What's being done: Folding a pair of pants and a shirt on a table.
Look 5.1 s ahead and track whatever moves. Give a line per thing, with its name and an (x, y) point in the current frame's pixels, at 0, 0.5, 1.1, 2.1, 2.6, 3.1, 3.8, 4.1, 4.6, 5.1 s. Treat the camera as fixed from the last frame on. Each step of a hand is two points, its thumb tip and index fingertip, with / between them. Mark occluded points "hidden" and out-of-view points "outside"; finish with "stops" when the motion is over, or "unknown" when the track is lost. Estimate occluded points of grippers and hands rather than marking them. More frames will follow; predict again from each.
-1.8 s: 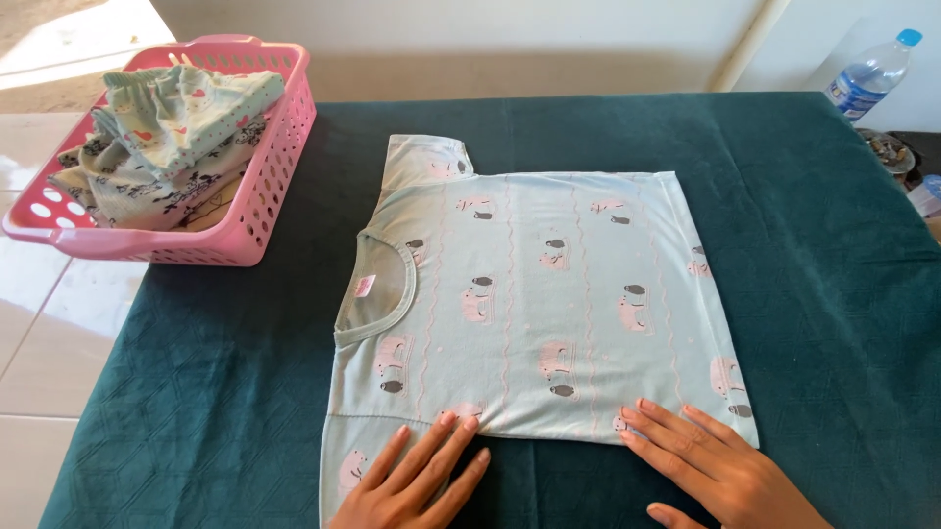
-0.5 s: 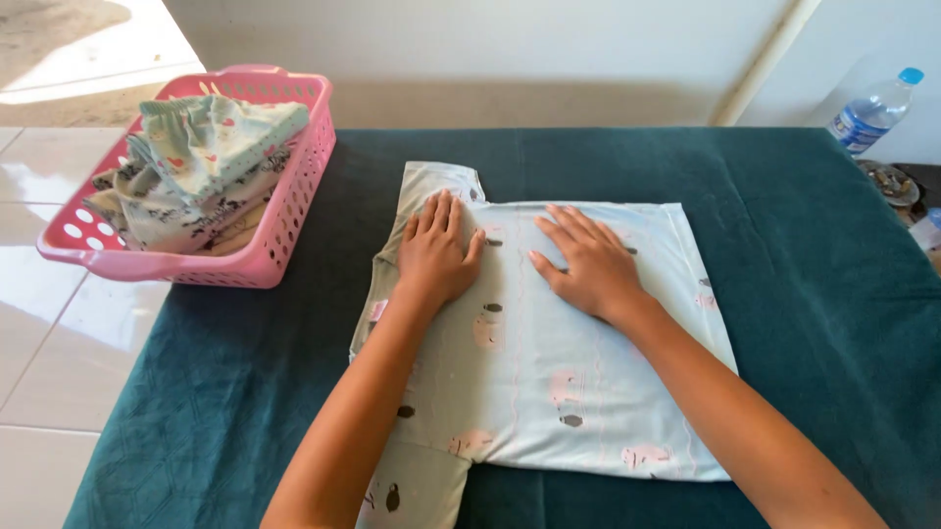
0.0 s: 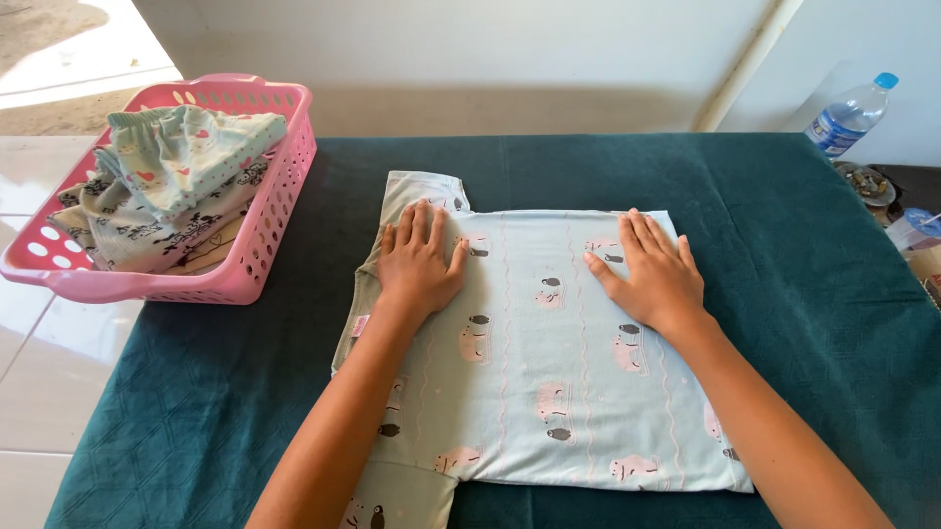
light blue printed T-shirt: (526, 347) (526, 347) (526, 347) (526, 347) (526, 347) (526, 347) (526, 347) (526, 347) (528, 344) (525, 312)
left hand: (463, 245)/(438, 206) (474, 214)/(454, 180) (470, 217)/(445, 179) (512, 286)/(496, 236) (537, 329)/(532, 272) (478, 271)/(458, 224) (458, 440)/(441, 350) (400, 524)/(424, 491) outside/(390, 516) (415, 266)/(413, 267)
right hand: (586, 262)/(623, 216) (530, 238)/(547, 201) (588, 243)/(610, 203) (577, 264)/(587, 211) (521, 282)/(512, 246) (587, 277)/(601, 235) (658, 379)/(660, 322) outside/(710, 492) (728, 485)/(717, 461) (684, 326)/(680, 326)

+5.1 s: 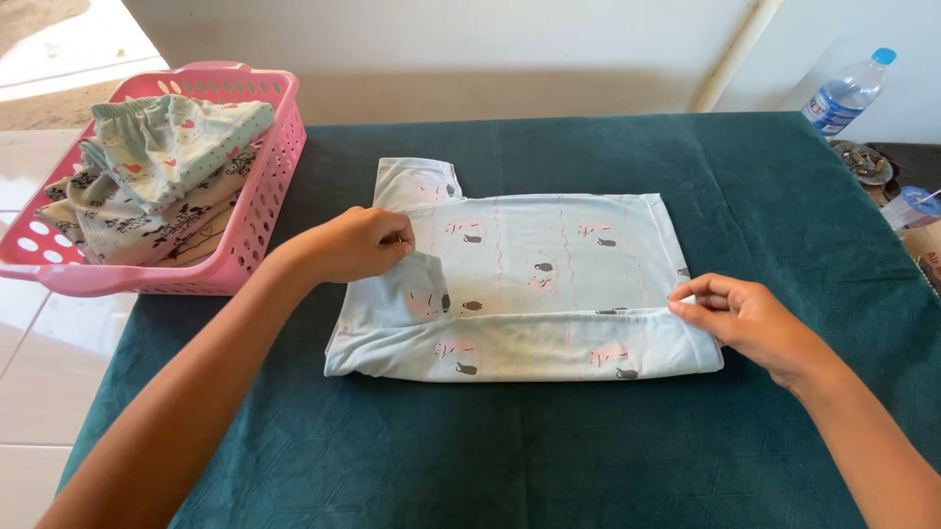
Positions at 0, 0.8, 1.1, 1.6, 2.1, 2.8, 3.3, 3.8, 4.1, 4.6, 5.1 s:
left hand: (404, 249)/(402, 250) (409, 172)/(415, 150) (402, 219)/(405, 211) (413, 324)/(401, 313) (457, 276)/(444, 229) (485, 286)/(473, 238) (467, 327)/(441, 265) (608, 287)/(605, 256) (684, 275)/(681, 239) (673, 281)/(674, 245) (670, 253)/(682, 222)
right hand: (674, 302)/(670, 303) (631, 206)/(626, 190) (656, 237)/(653, 225) (668, 287)/(664, 273) (563, 281)/(567, 236) (535, 287)/(534, 238) (675, 290)/(680, 249) (696, 357)/(731, 364) (695, 349)/(728, 335) (682, 351)/(698, 323) (683, 354)/(736, 353)

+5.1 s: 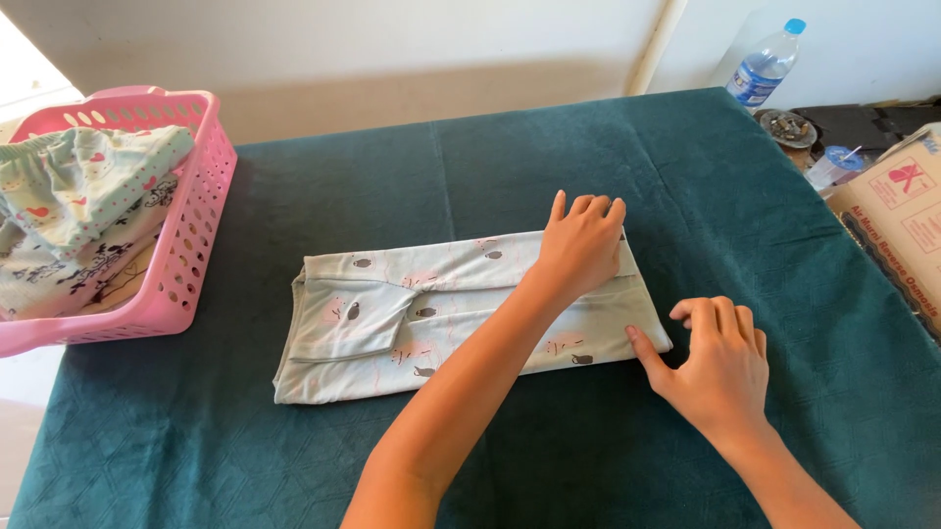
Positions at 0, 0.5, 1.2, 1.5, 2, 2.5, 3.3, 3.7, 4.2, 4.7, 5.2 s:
light blue printed T-shirt: (470, 312) (473, 310) (437, 312) (423, 312) (418, 313) (411, 317) (411, 317) (411, 317) (409, 319) (453, 318) (485, 304)
left hand: (610, 241)/(618, 209) (598, 232)/(608, 221) (497, 208)/(491, 197) (461, 231)/(458, 218) (449, 238)/(446, 216) (460, 298)/(449, 253) (434, 306)/(421, 250) (332, 270)/(288, 240) (332, 296)/(286, 294) (413, 205)/(381, 168) (485, 232)/(458, 199)
right hand: (629, 338)/(678, 331) (635, 339)/(661, 336) (502, 350)/(504, 320) (467, 359)/(465, 333) (445, 379)/(449, 357) (494, 320)/(497, 264) (463, 324)/(468, 264) (464, 323)/(467, 271) (461, 326)/(466, 274) (496, 282)/(490, 253) (530, 257)/(548, 244)

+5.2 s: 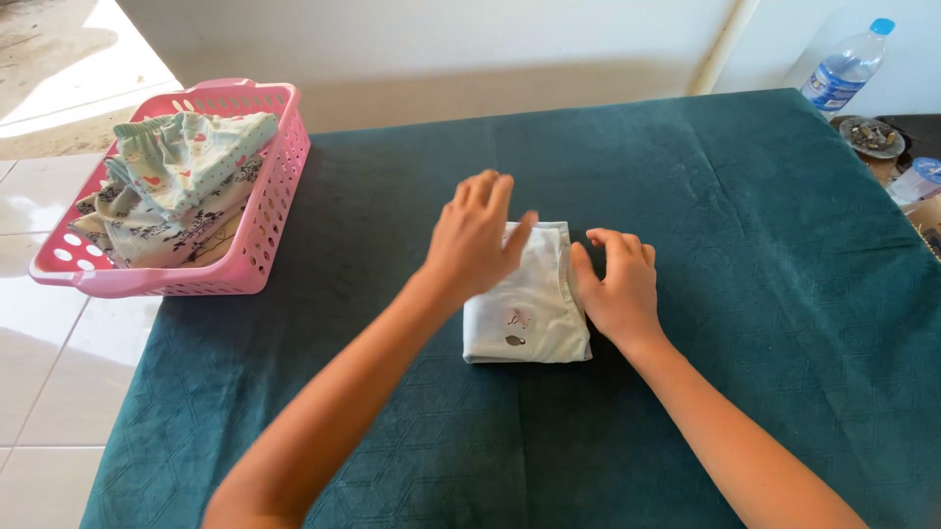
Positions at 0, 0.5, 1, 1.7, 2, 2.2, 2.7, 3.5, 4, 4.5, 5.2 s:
light blue printed T-shirt: (525, 294) (520, 284) (508, 308) (508, 311) (510, 311) (504, 295) (547, 316) (530, 191) (522, 315) (515, 317) (515, 317)
left hand: (529, 224)/(505, 191) (532, 228)/(517, 217) (446, 305)/(423, 305) (429, 321)/(413, 291) (392, 341)/(395, 342) (436, 355)/(415, 333) (486, 377)/(503, 355) (472, 210)/(489, 185) (481, 315)/(484, 279) (468, 319)/(454, 276) (217, 236)/(221, 171)
right hand: (572, 251)/(590, 240) (535, 287)/(558, 260) (561, 266)/(567, 235) (497, 378)/(504, 308) (442, 346)/(443, 309) (435, 264)/(455, 249) (651, 306)/(662, 293) (592, 237)/(579, 194) (540, 314)/(546, 263) (527, 326)/(527, 273) (516, 339)/(529, 279)

